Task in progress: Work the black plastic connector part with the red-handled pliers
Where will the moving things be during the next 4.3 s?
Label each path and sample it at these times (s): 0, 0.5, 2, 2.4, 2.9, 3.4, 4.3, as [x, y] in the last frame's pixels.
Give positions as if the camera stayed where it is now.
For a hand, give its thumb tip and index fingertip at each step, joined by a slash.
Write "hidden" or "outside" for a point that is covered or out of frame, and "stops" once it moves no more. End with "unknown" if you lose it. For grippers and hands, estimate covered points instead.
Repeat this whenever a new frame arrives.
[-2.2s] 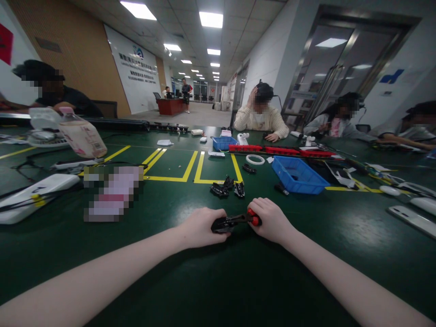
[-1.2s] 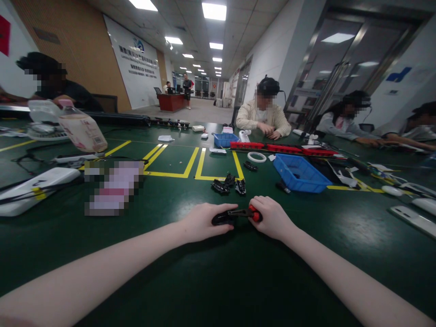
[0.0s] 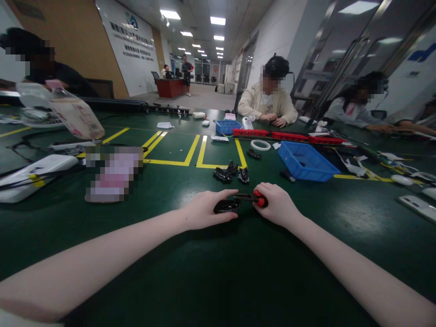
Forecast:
left hand: [237, 216]/[241, 192] [236, 219]/[237, 208] [233, 210]/[237, 190] [236, 225]/[243, 191] [235, 222]/[247, 201] [235, 221]/[245, 205] [240, 229]/[227, 210]

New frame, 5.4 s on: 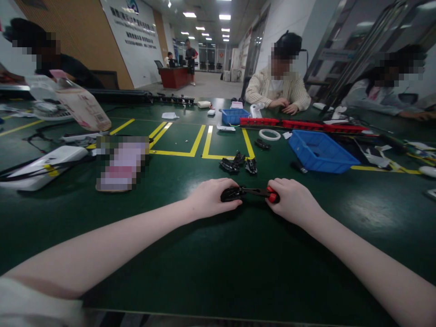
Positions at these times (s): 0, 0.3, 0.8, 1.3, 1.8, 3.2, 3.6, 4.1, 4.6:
left hand: [241, 203]/[240, 191] [242, 203]/[238, 191] [241, 202]/[239, 192] [242, 206]/[239, 196] [241, 205]/[239, 194] [243, 208]/[243, 194] [243, 204]/[241, 195] [244, 204]/[242, 196] [247, 210]/[232, 204]
right hand: [269, 198]/[271, 197] [268, 197]/[269, 196] [266, 198]/[268, 196] [265, 198]/[268, 198] [267, 199]/[269, 197] [265, 200]/[268, 200] [264, 198]/[265, 195] [260, 194]/[267, 190] [268, 186]/[263, 190]

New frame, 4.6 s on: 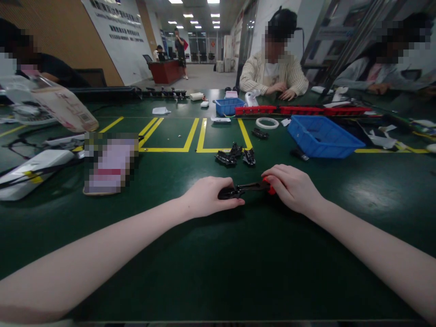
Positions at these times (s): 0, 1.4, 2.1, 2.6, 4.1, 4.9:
left hand: [246, 204]/[230, 199] [245, 211]/[229, 203] [245, 208]/[236, 198] [245, 209]/[250, 186] [244, 207]/[248, 181] [242, 206]/[252, 178]
right hand: [268, 177]/[263, 182] [265, 178]/[263, 186] [265, 175]/[262, 186] [265, 177]/[263, 187] [265, 177]/[264, 185] [269, 192]/[263, 171]

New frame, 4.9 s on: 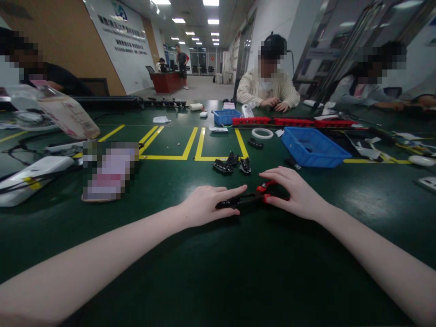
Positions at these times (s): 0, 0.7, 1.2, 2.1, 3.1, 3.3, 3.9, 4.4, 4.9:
left hand: [237, 213]/[248, 186] [236, 210]/[246, 188] [237, 209]/[240, 178] [238, 211]/[241, 185] [237, 213]/[246, 193] [236, 215]/[247, 194] [236, 218]/[248, 191] [236, 204]/[247, 194] [234, 201]/[243, 196]
right hand: [263, 199]/[258, 179] [261, 205]/[263, 190] [262, 200]/[264, 184] [262, 203]/[262, 188] stops

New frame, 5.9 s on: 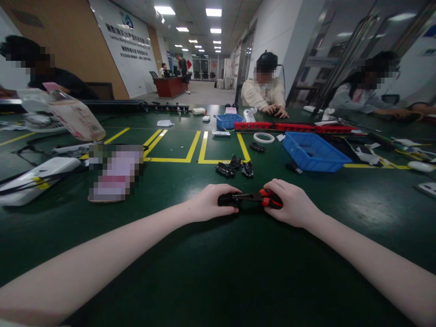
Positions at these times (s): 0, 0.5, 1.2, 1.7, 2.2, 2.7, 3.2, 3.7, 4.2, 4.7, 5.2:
black plastic connector part: [228, 199] [229, 199] [229, 203] [229, 202] [228, 200] [228, 198] [228, 201] [231, 185] [229, 198] [229, 201] [231, 202]
left hand: [237, 212]/[244, 196] [241, 212]/[241, 191] [237, 208]/[242, 194] [240, 209]/[241, 197] [239, 209]/[238, 195] [239, 209]/[238, 194] [240, 212]/[244, 199] [236, 195]/[235, 171] [242, 212]/[243, 184] [242, 216]/[245, 188] [242, 215]/[246, 191]

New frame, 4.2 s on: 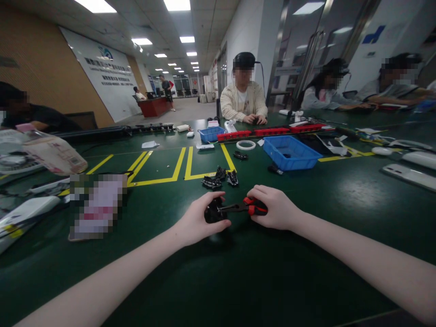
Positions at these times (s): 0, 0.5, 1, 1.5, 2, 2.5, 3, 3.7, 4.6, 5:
black plastic connector part: [215, 211] [216, 214] [217, 215] [217, 216] [218, 219] [217, 218] [217, 219] [217, 211] [217, 215] [217, 217]
left hand: [228, 223]/[227, 194] [229, 227]/[229, 198] [228, 226]/[231, 201] [231, 228]/[232, 199] [232, 234]/[234, 204] [233, 230]/[226, 207] [231, 232]/[216, 214] [226, 219]/[219, 211] [224, 222]/[224, 209] [227, 226]/[224, 212]

